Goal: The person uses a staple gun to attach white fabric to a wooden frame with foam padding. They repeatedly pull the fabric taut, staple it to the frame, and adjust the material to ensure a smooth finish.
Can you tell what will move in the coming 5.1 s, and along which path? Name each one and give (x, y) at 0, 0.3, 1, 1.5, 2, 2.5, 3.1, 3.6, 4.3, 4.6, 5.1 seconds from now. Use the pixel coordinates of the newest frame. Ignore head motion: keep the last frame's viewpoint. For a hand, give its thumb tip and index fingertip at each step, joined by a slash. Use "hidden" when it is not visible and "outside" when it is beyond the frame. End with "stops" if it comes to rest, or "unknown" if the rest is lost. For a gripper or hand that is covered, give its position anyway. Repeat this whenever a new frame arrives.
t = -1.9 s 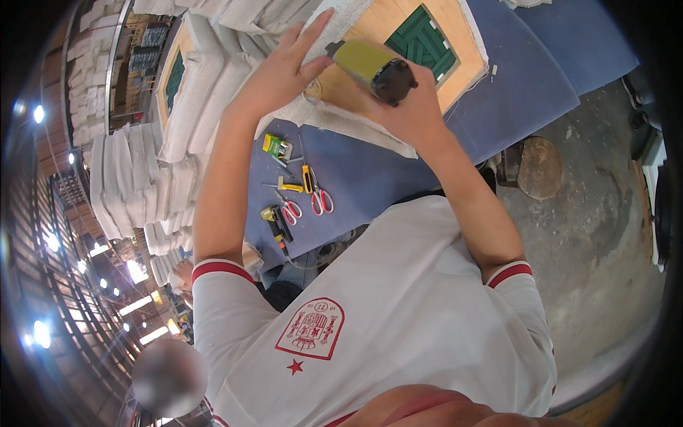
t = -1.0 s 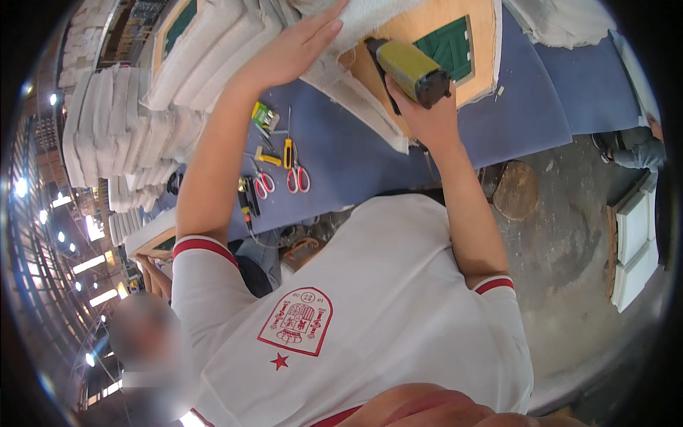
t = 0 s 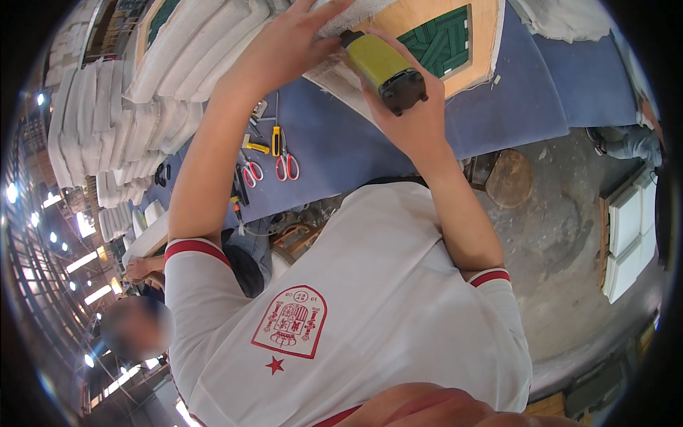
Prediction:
white upholstered seat cushion with wooden frame: (411, 45) (412, 40) (415, 41) (461, 75) (476, 64) (444, 41) (333, 41) (377, 7) (431, 44) (428, 18) outside
yellow pneumatic staple gun: (382, 69) (378, 75) (439, 98) (502, 114) (530, 124) stops
left hand: (337, 43)/outside (333, 46)/(351, 0) (349, 73)/outside (410, 158)/(382, 85) (457, 88)/(419, 62) (325, 133)/(329, 124) (344, 202)/(334, 188) (315, 71)/(254, 1) outside outside outside
right hand: (365, 82)/(371, 37) (362, 88)/(367, 37) (416, 112)/(423, 69) (526, 116)/(532, 95) (520, 79)/(526, 18) (476, 81)/outside (364, 70)/outside (481, 60)/(482, 55) (500, 28)/(481, 54) (486, 4)/(490, 44) (456, 15)/(453, 14)

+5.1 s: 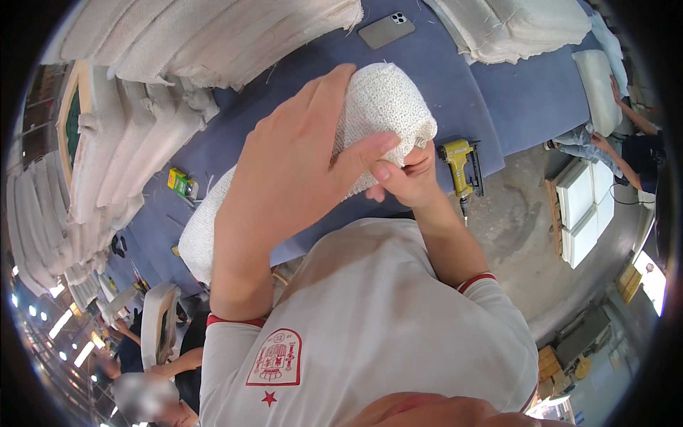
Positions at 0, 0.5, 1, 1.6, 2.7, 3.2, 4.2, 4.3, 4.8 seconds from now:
white upholstered seat cushion with wooden frame: (315, 165) (313, 185) (296, 182) (290, 208) (331, 198) (333, 197) (330, 240) stops
small metal gauge plate with cream tabs: hidden hidden hidden hidden hidden hidden (459, 108) (471, 118) (447, 222)
left hand: (384, 130)/(354, 78) (394, 136)/(347, 65) (352, 108)/(340, 66) (367, 115)/(350, 114) (391, 161)/(366, 108) (393, 192)/(376, 112) (425, 218)/(413, 170) (425, 219)/(413, 171) (421, 224)/(412, 175)
right hand: (371, 168)/(367, 166) (442, 192)/(394, 170) (399, 192)/(366, 121) (385, 173)/(347, 106) (384, 191)/(375, 156) (393, 202)/(386, 157) (457, 112)/(447, 112) (470, 112)/(457, 114) (446, 206)/(467, 223)

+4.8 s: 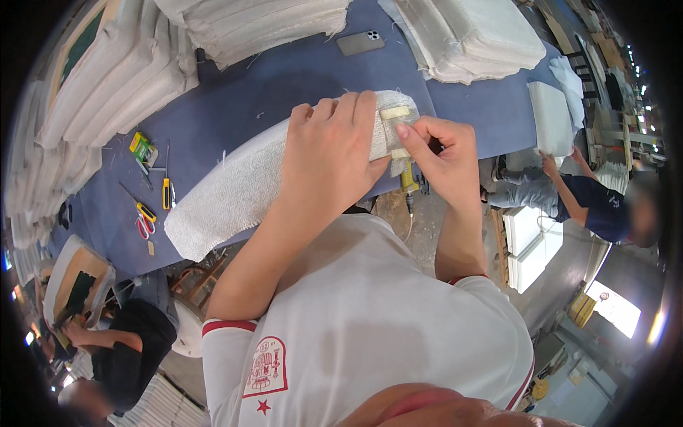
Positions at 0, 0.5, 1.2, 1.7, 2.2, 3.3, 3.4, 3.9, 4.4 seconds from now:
white upholstered seat cushion with wooden frame: (288, 165) (279, 149) (254, 100) (258, 98) (252, 105) (237, 123) (228, 132) (237, 249) (237, 249)
yellow pneumatic staple gun: (412, 179) (412, 179) (407, 158) (363, 75) (365, 62) hidden hidden hidden (356, 174)
small metal gauge plate with cream tabs: (397, 132) (428, 113) (332, 139) stops
left hand: (372, 157)/(368, 101) (369, 132)/(358, 79) (332, 33)/outside (327, 34)/outside (320, 37)/outside (256, 145)/(214, 93) (250, 157)/(209, 104) (186, 336)/(139, 300) unknown
right hand: (396, 128)/(415, 151) (421, 111)/(426, 133) (401, 169)/(411, 150) (347, 72)/(353, 67) (346, 65)/(348, 60) outside outside (359, 334)/(262, 183) (314, 13)/outside

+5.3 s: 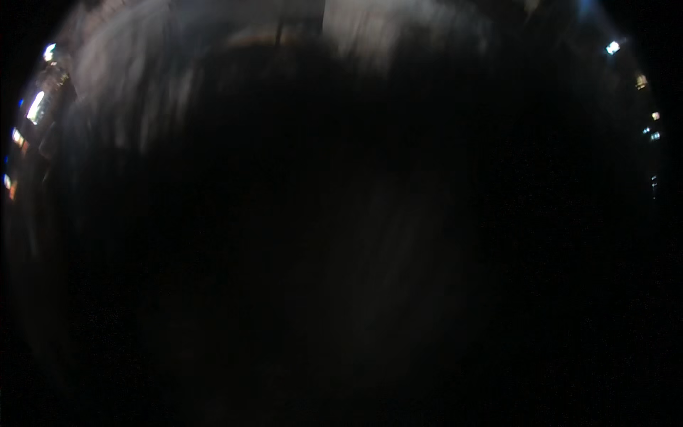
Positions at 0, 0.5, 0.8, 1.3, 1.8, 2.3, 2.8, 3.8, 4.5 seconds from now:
white upholstered seat cushion with wooden frame: (329, 292) (329, 292) (329, 292) (329, 292) (340, 262) (310, 196) (317, 220) (326, 229) (322, 226)
small metal gauge plate with cream tabs: (385, 259) (385, 259) (385, 259) (385, 259) (385, 259) hidden hidden (388, 270) (277, 259)
left hand: (108, 246)/(93, 194) (147, 208)/(127, 178) (144, 214)/(124, 184) (175, 279)/(160, 230) (225, 277)/(260, 253) (258, 247)/(249, 222) (292, 259)/(265, 231) (300, 275)/(268, 243) (298, 276)/(272, 244)
right hand: (481, 192)/(505, 160) (453, 163)/(485, 136) (443, 175)/(481, 144) (485, 271)/(512, 222) (460, 236)/(447, 214) (329, 237)/(333, 227) (291, 264)/(287, 255) (388, 268)/(391, 261) (287, 263)/(297, 270)

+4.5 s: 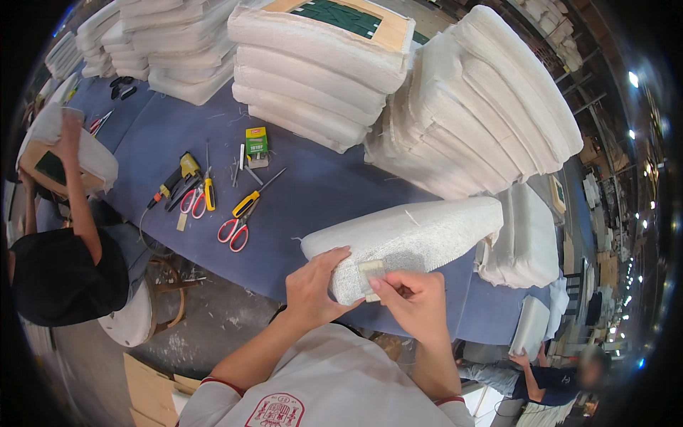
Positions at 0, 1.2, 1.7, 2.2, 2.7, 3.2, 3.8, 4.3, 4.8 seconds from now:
white upholstered seat cushion with wooden frame: (406, 243) (394, 199) (386, 209) (382, 210) (404, 204) (398, 204) (397, 205) (350, 209) (399, 230)
yellow pneumatic staple gun: (435, 309) (435, 309) (432, 297) (447, 258) (390, 282) (361, 284) (409, 281) (422, 300) (427, 295)
left hand: (360, 294)/(346, 252) (329, 221)/(313, 181) (347, 226)/(326, 183) (350, 232)/(331, 190) (340, 237)/(324, 191) (323, 235)/(318, 191) (337, 234)/(322, 187) (286, 253)/(253, 202) (361, 277)/(355, 213)
right hand: (373, 284)/(379, 293) (377, 281)/(375, 278) (431, 302)/(440, 289) (439, 264)/(440, 256) (360, 296)/(365, 287) (333, 297)/(347, 274) (399, 297)/(405, 285) (383, 312)/(386, 296) (403, 294)/(411, 277)

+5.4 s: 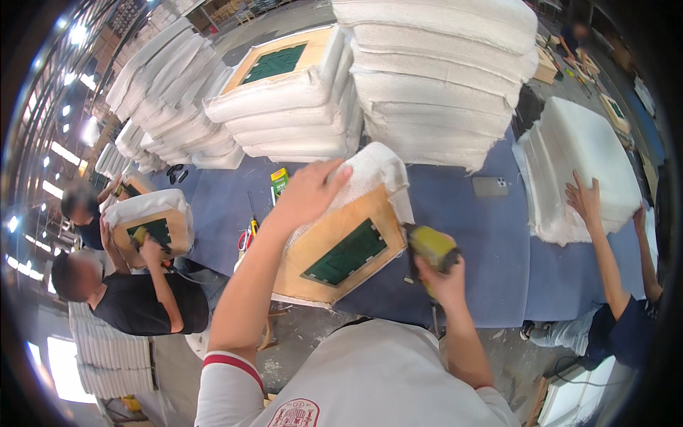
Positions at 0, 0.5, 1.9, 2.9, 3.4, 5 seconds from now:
white upholstered seat cushion with wooden frame: (336, 233) (352, 244) (345, 221) (337, 216) (335, 216) (329, 220)
yellow pneumatic staple gun: (431, 250) (407, 284) (380, 213) (353, 221) (355, 209) (319, 236)
left hand: (352, 177)/(336, 165) (394, 235)/(368, 183) (337, 183)/(346, 148) (319, 178)/(323, 153) (315, 194)/(331, 162) (300, 217)/(319, 175)
right hand: (419, 263)/(430, 243) (395, 290)/(396, 262) (361, 233)/(370, 194) (341, 238)/(348, 203) (339, 226)/(351, 188) (317, 252)/(322, 215)

